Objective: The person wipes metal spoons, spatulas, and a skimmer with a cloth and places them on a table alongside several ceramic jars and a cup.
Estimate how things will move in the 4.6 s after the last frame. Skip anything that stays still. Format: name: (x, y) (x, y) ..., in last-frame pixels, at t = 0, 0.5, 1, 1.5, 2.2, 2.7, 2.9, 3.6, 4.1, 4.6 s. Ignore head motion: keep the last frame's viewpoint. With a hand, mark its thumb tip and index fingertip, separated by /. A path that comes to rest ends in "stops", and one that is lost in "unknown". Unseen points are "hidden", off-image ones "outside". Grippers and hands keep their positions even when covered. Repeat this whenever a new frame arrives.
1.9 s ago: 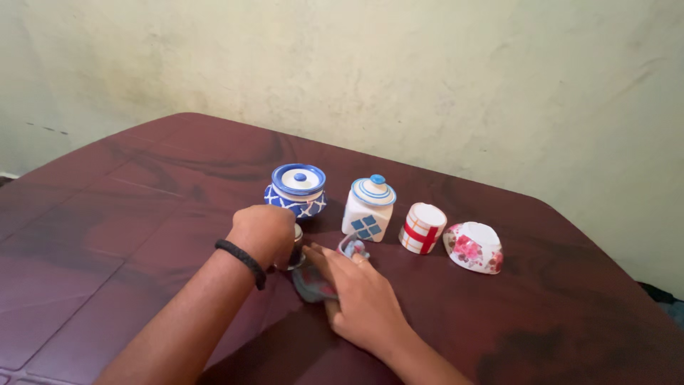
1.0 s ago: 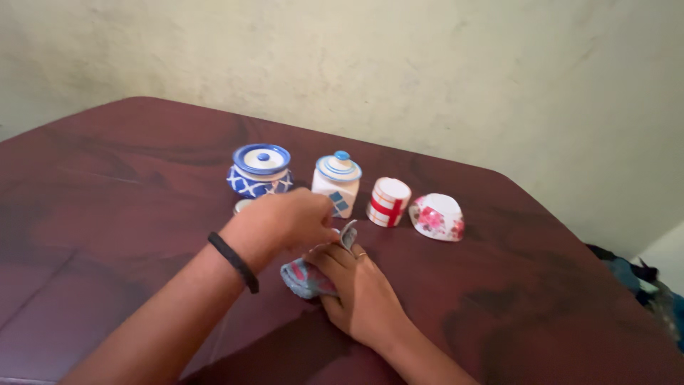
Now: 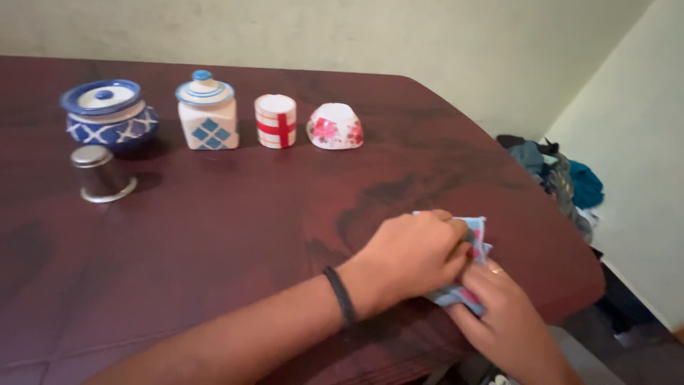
blue cloth with pink flowers: (466, 262) (638, 360) outside outside outside outside outside (608, 348) (445, 233) (422, 120)
flat steel spatula: hidden hidden outside outside outside outside outside (593, 308) (404, 202) (351, 167)
left hand: (466, 247)/(455, 244) (614, 382)/(616, 350) outside outside (506, 378)/(498, 368) (544, 384)/(547, 383) outside (499, 315)/(519, 310) (343, 212)/(356, 206) (306, 207)/(309, 191)
right hand: (456, 305)/(450, 274) outside/(635, 375) outside outside outside outside outside (616, 329)/(603, 294) (431, 212)/(423, 198) (426, 118)/(446, 60)

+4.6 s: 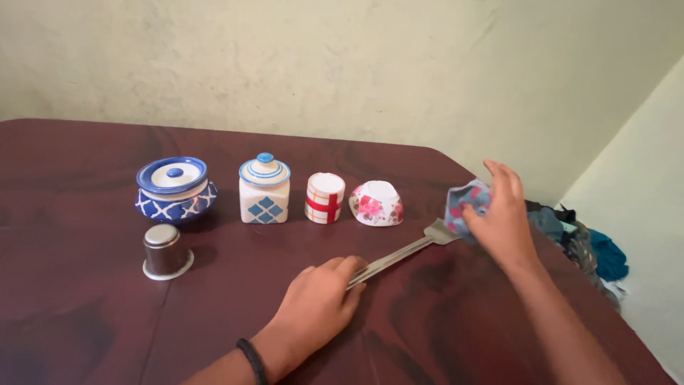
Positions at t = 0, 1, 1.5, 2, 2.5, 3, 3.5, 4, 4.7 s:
blue cloth with pink flowers: (466, 207) (432, 219) (439, 214) (450, 218) (476, 207) (432, 220) (437, 211) (416, 225) (395, 231)
flat steel spatula: (406, 252) (400, 244) (406, 244) (404, 243) (402, 242) (399, 245) (401, 245) (400, 248) (387, 250)
right hand: (468, 203)/(489, 158) (480, 199)/(458, 186) (451, 221)/(445, 212) (445, 240)/(447, 216) (490, 208)/(487, 199) (454, 216)/(446, 218) (447, 231)/(437, 216) (414, 232)/(418, 234) (396, 238)/(400, 233)

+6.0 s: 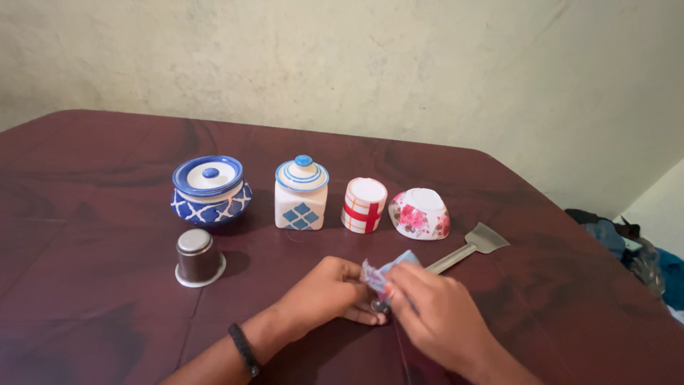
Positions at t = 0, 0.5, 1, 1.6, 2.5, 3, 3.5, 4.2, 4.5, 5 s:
blue cloth with pink flowers: (387, 274) (396, 281) (432, 257) (510, 266) (504, 253) (530, 235) (476, 238) (457, 252) (481, 239) (458, 254)
flat steel spatula: (445, 263) (442, 266) (420, 288) (443, 278) (457, 281) (449, 277) (439, 275) (435, 274) (441, 272) (433, 277)
left hand: (375, 289)/(383, 296) (367, 272)/(375, 297) (392, 314)/(388, 313) (389, 301)/(385, 300) (397, 310)/(399, 293) (398, 312)/(393, 300) (399, 311)/(397, 295) (391, 312)/(398, 292) stops
right hand: (391, 287)/(389, 285) (384, 304)/(384, 287) (431, 262)/(435, 254) (503, 240)/(505, 240) (494, 254)/(503, 246) (524, 245)/(527, 234) (477, 252)/(476, 239) (458, 267)/(456, 260) (485, 245)/(485, 236) (466, 273)/(461, 263)

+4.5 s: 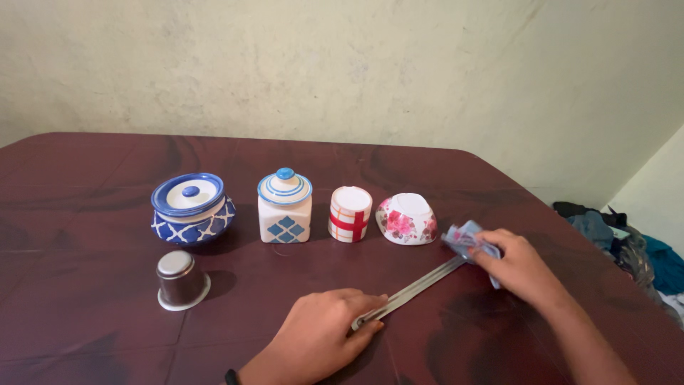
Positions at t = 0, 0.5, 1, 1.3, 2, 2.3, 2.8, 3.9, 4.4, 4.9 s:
blue cloth with pink flowers: (468, 243) (444, 260) (450, 256) (421, 273) (387, 290) (423, 263) (465, 254) (529, 243) (544, 241) (573, 244)
flat steel spatula: (424, 282) (418, 287) (419, 287) (398, 295) (438, 258) (400, 284) (423, 276) (470, 253) (481, 246) (488, 252)
left hand: (376, 327)/(383, 304) (378, 327)/(384, 302) (363, 334)/(381, 306) (356, 327)/(374, 290) (354, 325)/(377, 265) (357, 323)/(376, 276) (370, 336)/(387, 300) (525, 358)/(518, 333) (562, 341)/(552, 316) (571, 343)/(545, 306)
right hand: (471, 249)/(472, 239) (454, 279)/(448, 269) (461, 275)/(450, 262) (433, 296)/(421, 279) (400, 313)/(386, 295) (427, 281)/(416, 264) (464, 255)/(468, 244) (533, 228)/(539, 219) (551, 228)/(555, 221) (591, 230)/(592, 225)

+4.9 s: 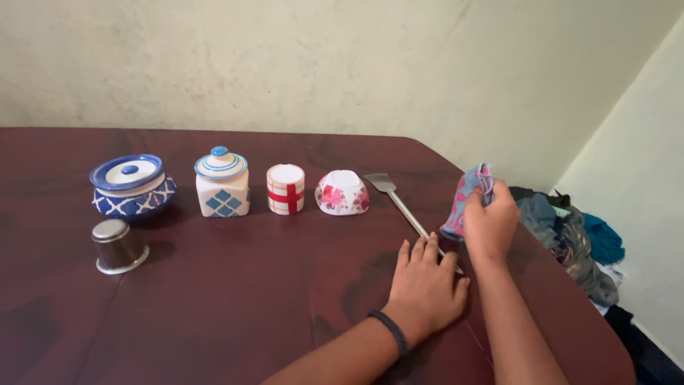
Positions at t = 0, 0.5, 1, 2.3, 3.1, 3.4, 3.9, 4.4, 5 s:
blue cloth with pink flowers: (467, 201) (519, 250) outside outside (632, 331) (517, 240) (443, 213) stops
steel serving spoon: hidden hidden outside outside (589, 317) (487, 271) (427, 245) (420, 238) (421, 241)
left hand: (465, 282)/(449, 256) (481, 295)/(484, 273) outside outside (542, 283)/(548, 280) (444, 257)/(447, 253) (427, 273)/(415, 262) (420, 260)/(422, 273) (425, 270)/(429, 280)
right hand: (478, 187)/(480, 183) (535, 251)/(541, 239) outside outside (615, 303)/(632, 287) (519, 237)/(530, 228) (449, 208)/(459, 196) (439, 227)/(438, 216) (442, 224)/(450, 215)

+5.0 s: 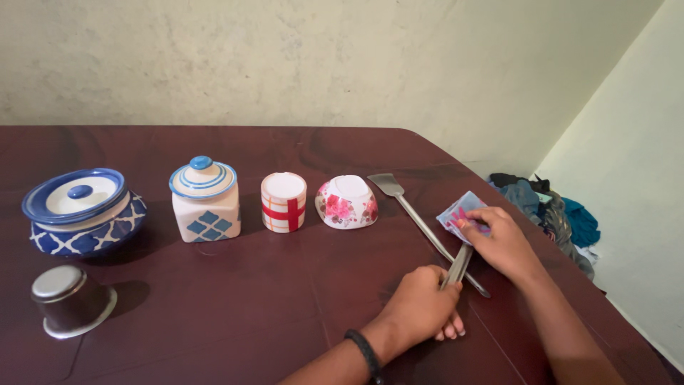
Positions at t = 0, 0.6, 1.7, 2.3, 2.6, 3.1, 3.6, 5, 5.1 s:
blue cloth with pink flowers: (464, 216) (455, 224) (430, 220) (391, 253) (399, 256) (505, 207) (446, 200) (445, 205) (458, 210)
steel serving spoon: (463, 258) (461, 259) (432, 236) (427, 208) (427, 203) (417, 232) (443, 250) (432, 251) (441, 255)
left hand: (459, 284)/(462, 294) (454, 280)/(459, 296) (421, 251)/(436, 246) (374, 237)/(428, 232) (381, 225)/(416, 229) (425, 252)/(412, 224) (438, 252)/(448, 263) (440, 255)/(439, 278) (447, 261)/(448, 283)
right hand: (463, 227)/(469, 216) (463, 233)/(458, 225) (434, 232)/(431, 214) (396, 255)/(396, 240) (402, 253)/(397, 243) (534, 202)/(527, 199) (463, 203)/(462, 198) (438, 215)/(432, 191) (446, 209)/(446, 189)

